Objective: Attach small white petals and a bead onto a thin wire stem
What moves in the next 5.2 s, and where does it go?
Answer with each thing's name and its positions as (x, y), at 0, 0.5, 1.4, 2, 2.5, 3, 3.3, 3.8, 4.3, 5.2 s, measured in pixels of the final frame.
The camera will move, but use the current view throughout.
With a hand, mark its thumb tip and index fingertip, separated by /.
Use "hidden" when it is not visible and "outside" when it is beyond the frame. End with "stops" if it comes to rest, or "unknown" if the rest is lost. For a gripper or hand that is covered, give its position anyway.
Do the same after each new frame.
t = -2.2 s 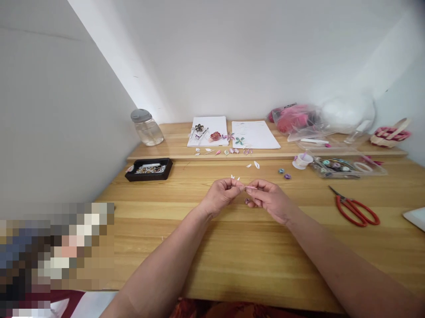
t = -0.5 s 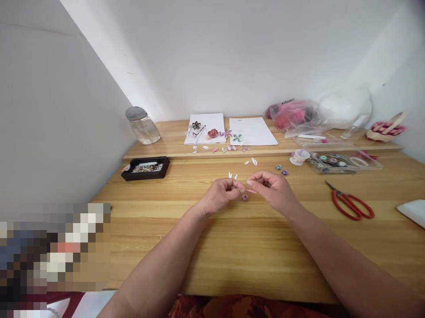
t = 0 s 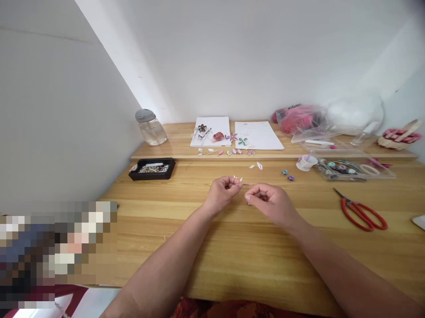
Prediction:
thin wire stem wrapped in pink thread: (245, 185) (253, 195) (253, 196) (246, 186) (252, 192) (246, 191) (255, 197) (246, 186) (254, 195) (254, 196)
left hand: (245, 183)/(240, 187) (255, 198)/(251, 198) (254, 198)/(249, 198) (245, 187)/(240, 188) (253, 194)/(249, 195) (245, 193)/(244, 193) (254, 199)/(251, 198) (243, 187)/(240, 187) (253, 197)/(249, 196) (253, 198)/(249, 197)
right hand: (247, 197)/(249, 200) (253, 187)/(254, 190) (254, 187)/(255, 191) (245, 196)/(249, 201) (251, 188)/(253, 192) (248, 194)/(251, 199) (253, 187)/(255, 191) (245, 197)/(250, 202) (253, 185)/(255, 188) (253, 187)/(256, 192)

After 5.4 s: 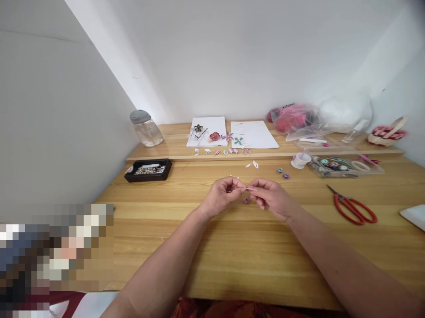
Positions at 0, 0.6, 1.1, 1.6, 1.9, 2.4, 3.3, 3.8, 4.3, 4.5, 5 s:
right hand: (246, 188)/(249, 192) (242, 194)/(242, 191) (246, 187)/(248, 190) (246, 187)/(247, 189) (249, 188)/(251, 174) (242, 191)/(243, 182) (245, 184)/(249, 189) stops

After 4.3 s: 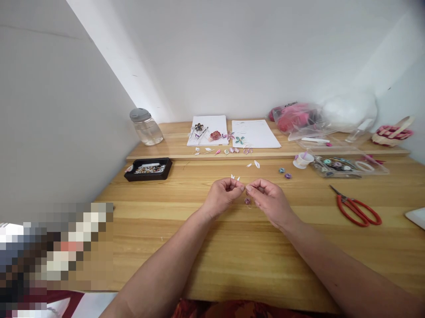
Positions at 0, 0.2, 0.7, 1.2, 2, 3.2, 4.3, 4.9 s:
thin wire stem wrapped in pink thread: (245, 186) (245, 185) (246, 185) (245, 184) (252, 194) (245, 183) (247, 188) (244, 189)
left hand: (248, 185)/(242, 190) (248, 186)/(242, 190) (248, 185)/(243, 190) (245, 182)/(240, 187) (249, 195)/(246, 196) (244, 183)/(239, 185) (251, 189)/(246, 192) (245, 188)/(244, 189)
right hand: (246, 186)/(251, 191) (247, 186)/(252, 191) (246, 186)/(251, 191) (245, 187)/(248, 191) (251, 184)/(253, 188) (242, 196)/(248, 200) (247, 187)/(244, 182) (245, 187)/(247, 193)

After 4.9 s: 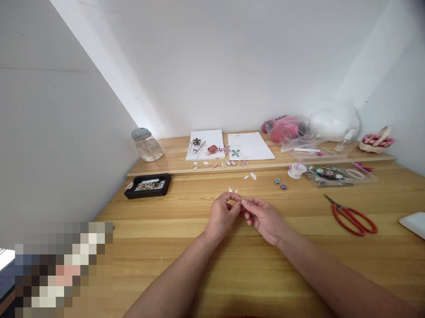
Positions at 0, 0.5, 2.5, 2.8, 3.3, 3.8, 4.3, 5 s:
thin wire stem wrapped in pink thread: (241, 202) (243, 201) hidden (259, 192) (256, 192) (247, 200) (244, 200) (242, 202)
small white petal: (236, 191) (236, 191) hidden hidden hidden (243, 201) (241, 202) (240, 205)
left hand: (242, 202)/(241, 202) (247, 200)/(241, 204) (226, 291)/(230, 272) outside/(227, 309) (215, 270)/(216, 267) (241, 199)/(241, 202) (237, 198)/(238, 201) (242, 206)/(238, 204)

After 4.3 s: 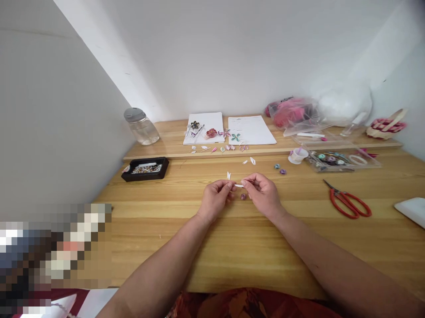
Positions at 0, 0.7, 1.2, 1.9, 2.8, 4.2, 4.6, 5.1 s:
left hand: (235, 181)/(236, 184) (240, 189)/(236, 187) (234, 183)/(232, 186) (235, 184)/(233, 187) (235, 184)/(233, 187) (231, 177)/(236, 188) (234, 179)/(237, 187) (235, 181)/(237, 184)

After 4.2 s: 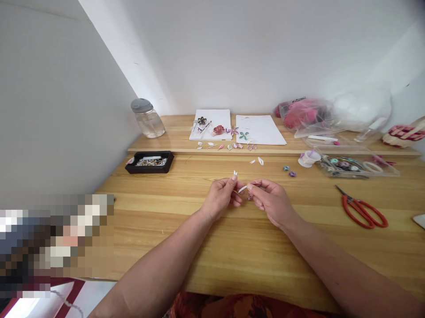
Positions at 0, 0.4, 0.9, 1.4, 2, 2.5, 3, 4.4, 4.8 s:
left hand: (240, 175)/(244, 187) (243, 178)/(245, 186) (243, 181)/(245, 184) (248, 183)/(246, 188) stops

